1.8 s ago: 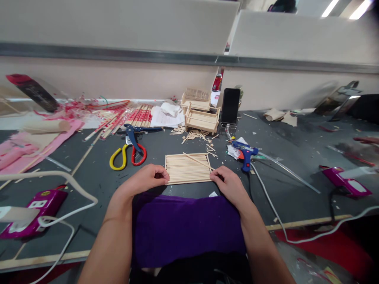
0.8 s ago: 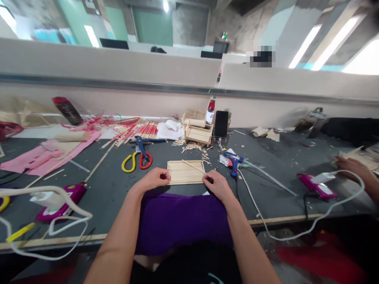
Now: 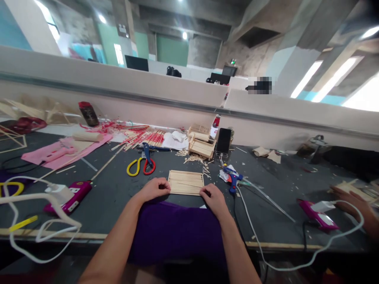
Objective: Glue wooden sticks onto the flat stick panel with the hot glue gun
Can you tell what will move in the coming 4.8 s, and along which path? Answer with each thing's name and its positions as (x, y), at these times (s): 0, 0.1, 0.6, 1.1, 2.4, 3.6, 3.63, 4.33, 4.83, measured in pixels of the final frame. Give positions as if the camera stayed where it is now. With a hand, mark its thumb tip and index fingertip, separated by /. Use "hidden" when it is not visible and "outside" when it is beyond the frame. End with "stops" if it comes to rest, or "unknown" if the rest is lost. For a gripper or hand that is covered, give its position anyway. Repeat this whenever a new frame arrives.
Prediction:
left hand: (170, 191)/(170, 192) (170, 191)/(170, 192) (167, 183)/(168, 185) (166, 179)/(167, 180) (178, 189)/(179, 190) stops
right hand: (202, 192)/(201, 194) (202, 192)/(201, 194) (202, 193)/(201, 195) (203, 192)/(201, 195) (204, 191)/(201, 194) (199, 185)/(197, 190) (199, 185)/(198, 189) (197, 169)/(195, 170) (235, 184)/(239, 187)

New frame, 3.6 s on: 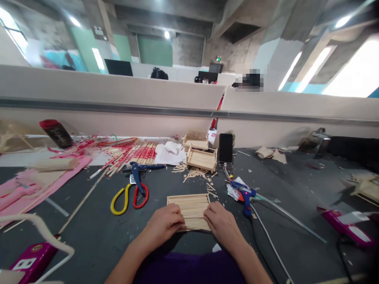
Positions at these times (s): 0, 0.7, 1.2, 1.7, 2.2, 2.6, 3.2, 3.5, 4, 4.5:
blue hot glue gun: (246, 194) (246, 194) (247, 192) (248, 191) (258, 201) (252, 234) (245, 233) (243, 232) (239, 232) (230, 231)
right hand: (208, 214)/(207, 220) (202, 192)/(200, 194) (251, 206)/(255, 207) (247, 200)/(248, 198) (252, 215)/(247, 208) (248, 247)/(246, 242) (241, 246)/(241, 245) (241, 246)/(241, 243) (237, 246)/(236, 243) (229, 245)/(228, 243)

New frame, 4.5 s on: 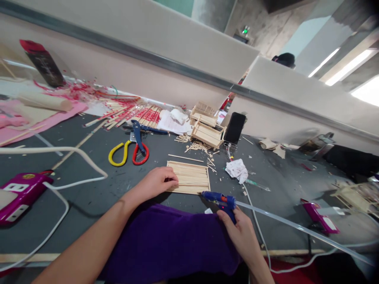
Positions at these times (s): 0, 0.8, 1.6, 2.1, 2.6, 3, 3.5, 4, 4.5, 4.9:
blue hot glue gun: (222, 200) (212, 199) (202, 197) (194, 196) (188, 193) (185, 193) (185, 192) (216, 187) (251, 183) (256, 186)
thin wooden stick: (189, 185) (188, 186) (187, 183) (186, 180) (186, 179) (186, 179) (185, 179) (184, 179) (192, 187) (191, 187)
left hand: (178, 182)/(178, 186) (178, 182)/(177, 187) (177, 182)/(177, 185) (175, 176)/(174, 180) (174, 175)/(174, 179) (174, 175)/(174, 179) (174, 175)/(174, 179) (172, 173)/(173, 177) (179, 184)/(178, 189) (180, 185)/(178, 191)
right hand: (220, 210)/(219, 209) (212, 208)/(213, 213) (202, 206)/(202, 207) (195, 205)/(195, 204) (190, 203)/(188, 202) (188, 203)/(186, 203) (187, 203)/(185, 199) (216, 196)/(213, 199) (247, 186)/(248, 193) (235, 187)/(232, 186)

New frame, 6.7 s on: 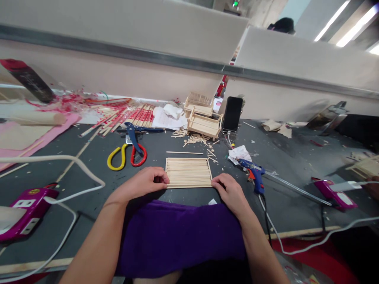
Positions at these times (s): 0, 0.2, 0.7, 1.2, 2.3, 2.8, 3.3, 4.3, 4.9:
flat wooden stick panel: (188, 173) (188, 173) (188, 173) (188, 173) (188, 173) (188, 173) (187, 171) (185, 162) (187, 166)
left hand: (166, 185)/(166, 186) (166, 185)/(166, 186) (166, 185)/(165, 187) (166, 186)/(165, 187) (166, 186)/(165, 187) (168, 177)/(168, 167) (166, 167)/(164, 160) (155, 160)/(155, 163) (161, 164)/(163, 167)
right hand: (215, 182)/(213, 186) (215, 182)/(213, 186) (215, 182)/(212, 185) (215, 183)/(212, 185) (216, 183)/(213, 185) (217, 179)/(215, 170) (215, 174)/(212, 168) (220, 165)/(214, 163) (217, 165)/(211, 161)

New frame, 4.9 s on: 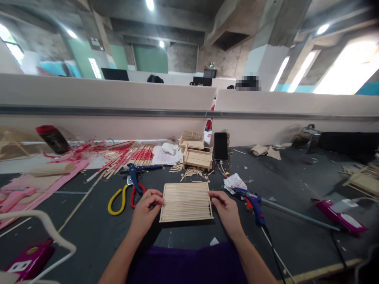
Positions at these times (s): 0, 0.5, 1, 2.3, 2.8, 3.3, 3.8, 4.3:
flat wooden stick panel: (187, 202) (186, 206) (187, 201) (186, 202) (184, 212) (186, 214) stops
left hand: (161, 203)/(163, 206) (164, 201)/(167, 199) (164, 201)/(166, 194) (169, 202)/(168, 203) (171, 205)/(170, 205) (167, 207)/(168, 206) (174, 214)/(175, 219) (173, 214)/(175, 218)
right hand: (213, 198)/(208, 194) (210, 199)/(207, 193) (212, 198)/(210, 191) (209, 199)/(207, 205) (203, 195)/(201, 198) (191, 194)/(191, 197) stops

